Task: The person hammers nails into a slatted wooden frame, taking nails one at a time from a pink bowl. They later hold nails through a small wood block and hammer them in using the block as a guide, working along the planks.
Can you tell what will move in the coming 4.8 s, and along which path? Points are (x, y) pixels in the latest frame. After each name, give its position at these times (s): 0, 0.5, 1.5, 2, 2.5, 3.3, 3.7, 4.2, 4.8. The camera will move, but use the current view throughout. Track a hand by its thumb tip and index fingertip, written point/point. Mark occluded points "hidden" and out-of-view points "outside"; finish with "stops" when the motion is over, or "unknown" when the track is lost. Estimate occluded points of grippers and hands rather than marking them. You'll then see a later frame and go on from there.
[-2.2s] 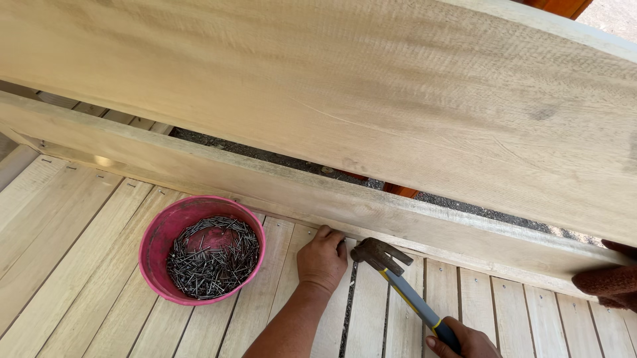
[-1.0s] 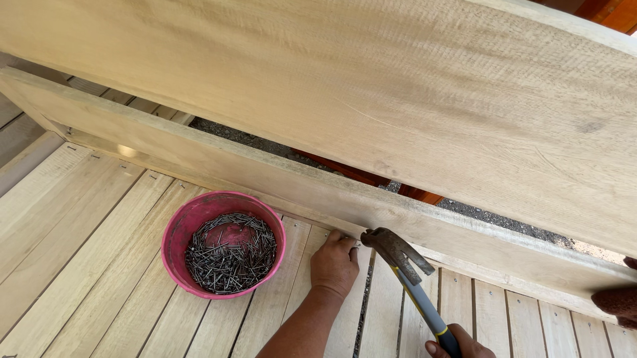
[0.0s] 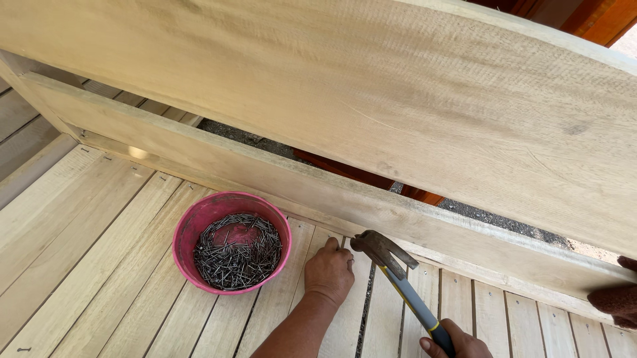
claw hammer with grey, yellow and black handle: (411, 297) (428, 293) (400, 295) (400, 295) (402, 294) (442, 315) (452, 325) (446, 323) (446, 319)
small steel nail: hidden hidden hidden (264, 223) (266, 226) (362, 242) (383, 261) (385, 265) (259, 215)
left hand: (350, 263)/(347, 265) (349, 267)/(349, 266) (272, 241)/(275, 237) (264, 228)/(267, 222) (262, 226)/(269, 221) (360, 239)/(363, 240) (379, 257)/(380, 255) (382, 263)/(380, 261) (251, 217)/(248, 217)
right hand: (421, 332)/(433, 335) (421, 331)/(435, 328) (414, 331)/(422, 334) (414, 330)/(422, 331) (421, 329)/(430, 333) (454, 354)/(468, 353) (452, 355)/(464, 354) outside/(454, 357) outside

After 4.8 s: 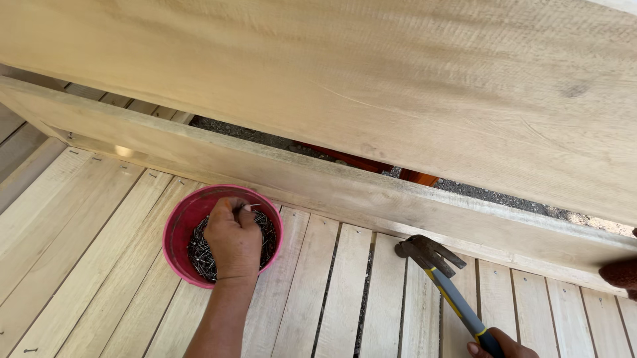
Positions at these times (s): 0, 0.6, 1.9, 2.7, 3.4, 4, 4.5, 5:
claw hammer with grey, yellow and black handle: (453, 298) (439, 289) (448, 302) (442, 298) (443, 292) (452, 295) (447, 289) (448, 290)
small steel nail: (254, 206) hidden (395, 242) hidden hidden hidden hidden hidden
left hand: (246, 209)/(243, 208) (327, 222)/(328, 218) (394, 244)/(389, 248) (392, 246)/(388, 247) (380, 265)/(377, 266) stops
right hand: (461, 337)/(475, 337) (458, 328)/(467, 334) (443, 337)/(463, 338) (445, 338)/(464, 335) (443, 331)/(464, 327) stops

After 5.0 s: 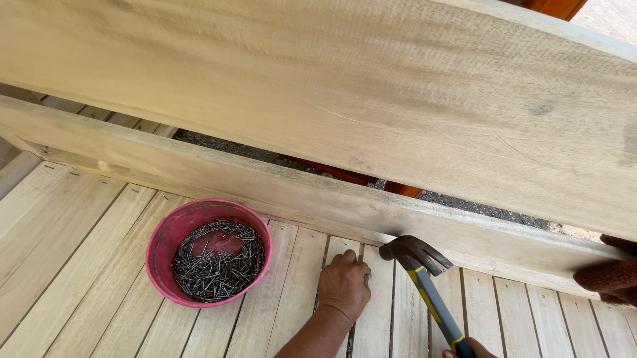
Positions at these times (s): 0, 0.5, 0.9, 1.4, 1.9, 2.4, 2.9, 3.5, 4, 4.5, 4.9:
claw hammer with grey, yellow and black handle: (433, 301) (428, 302) (389, 273) (364, 271) (297, 247) (190, 238) (121, 244) (91, 255) (90, 246) (110, 240) (124, 222)
pink bowl of nails: (209, 253) (209, 253) (209, 253) (221, 247) (169, 256) (37, 308) stops
left hand: (367, 276)/(364, 277) (363, 279)/(362, 280) (330, 268)/(318, 259) (202, 219)/(187, 206) (120, 266)/(117, 274) outside outside outside outside outside outside
right hand: (430, 338)/(447, 338) (420, 328)/(435, 329) (399, 305)/(413, 301) (383, 298)/(396, 293) (319, 274)/(335, 278) (220, 260)/(247, 262) (156, 261)/(185, 255) (116, 257)/(126, 250) (100, 254)/(127, 245) (110, 249)/(133, 243) (126, 238)/(145, 231)

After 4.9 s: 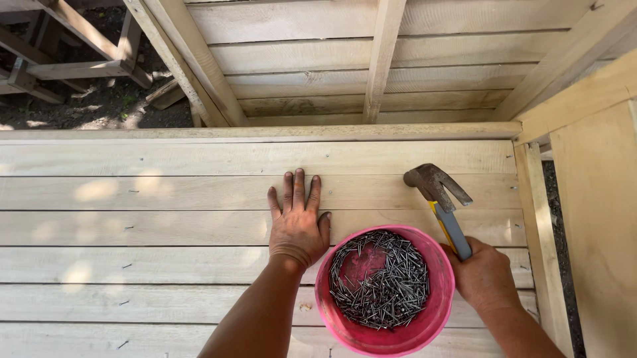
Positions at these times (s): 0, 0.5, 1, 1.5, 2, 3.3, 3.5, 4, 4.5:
claw hammer with grey, yellow and black handle: (453, 231) (474, 292) (475, 298) (470, 304) (441, 288) (358, 294) (303, 300) (171, 319) (117, 339)
pink bowl of nails: (384, 290) (384, 290) (389, 300) (366, 323) (255, 305) (230, 315) (166, 342) outside outside
left hand: (327, 214)/(314, 175) (332, 197)/(323, 166) (369, 251)/(361, 246) (343, 267)/(348, 250) (225, 277)/(231, 270) (230, 295)/(245, 272) (196, 306)/(213, 286) (12, 343)/(18, 322) (109, 334)/(55, 314)
right hand: (439, 247)/(449, 251) (450, 299)/(454, 305) (448, 308)/(463, 309) (448, 314)/(460, 317) (429, 304)/(437, 321) (329, 310)/(341, 326) (276, 321)/(293, 334) (138, 344)/(168, 353) outside

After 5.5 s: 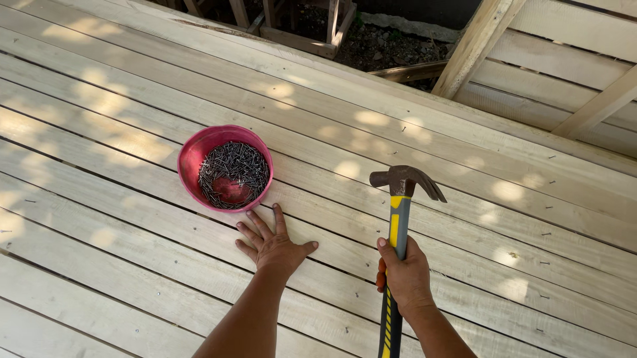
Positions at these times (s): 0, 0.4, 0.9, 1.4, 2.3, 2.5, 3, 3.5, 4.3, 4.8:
claw hammer with grey, yellow and black handle: (397, 244) (429, 260) (435, 265) (432, 271) (420, 280) (420, 289) stops
left hand: (319, 246)/(276, 202) (316, 241)/(273, 200) (313, 239)/(270, 199) (315, 239)/(272, 199) (325, 250)/(284, 208) (325, 252)/(285, 212) (321, 254)/(287, 214) (321, 251)/(287, 213) (325, 266)/(293, 217) (325, 265)/(292, 216)
right hand: (379, 238)/(383, 250) (410, 243)/(411, 257) (406, 251)/(412, 261) (401, 259)/(412, 266) (381, 309)/(440, 282) (381, 311)/(440, 287) (379, 312)/(438, 284) (380, 314)/(438, 283) (386, 316)/(443, 286) (385, 318)/(444, 288)

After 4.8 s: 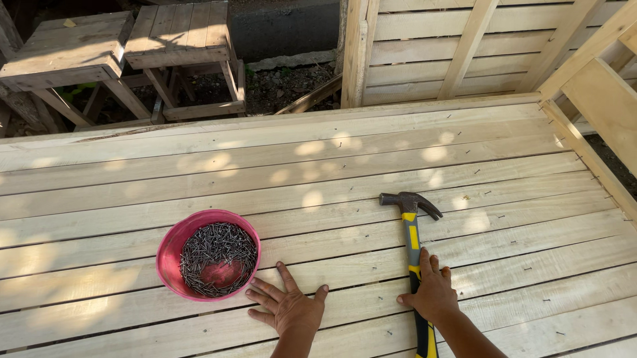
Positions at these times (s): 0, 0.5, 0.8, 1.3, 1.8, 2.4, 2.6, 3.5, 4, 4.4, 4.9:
small flat wood block: hidden hidden hidden outside outside outside outside (434, 232) (334, 179) (328, 165) (324, 159)
left hand: (327, 288)/(276, 262) (324, 287)/(275, 262) (321, 284)/(273, 260) (388, 266)/(360, 228) outside/(506, 353) outside outside (380, 256)/(381, 216) (326, 231)/(314, 197) (331, 233)/(316, 202) (333, 238)/(311, 210)
right hand: (399, 303)/(426, 250) (397, 303)/(425, 251) (399, 293)/(417, 248) (459, 298)/(483, 260) (527, 339)/(557, 306) (507, 327)/(535, 295) (506, 323)/(534, 289) (442, 255)/(460, 229) (386, 232)/(407, 202) (397, 223)/(399, 197) (396, 220)/(399, 194)

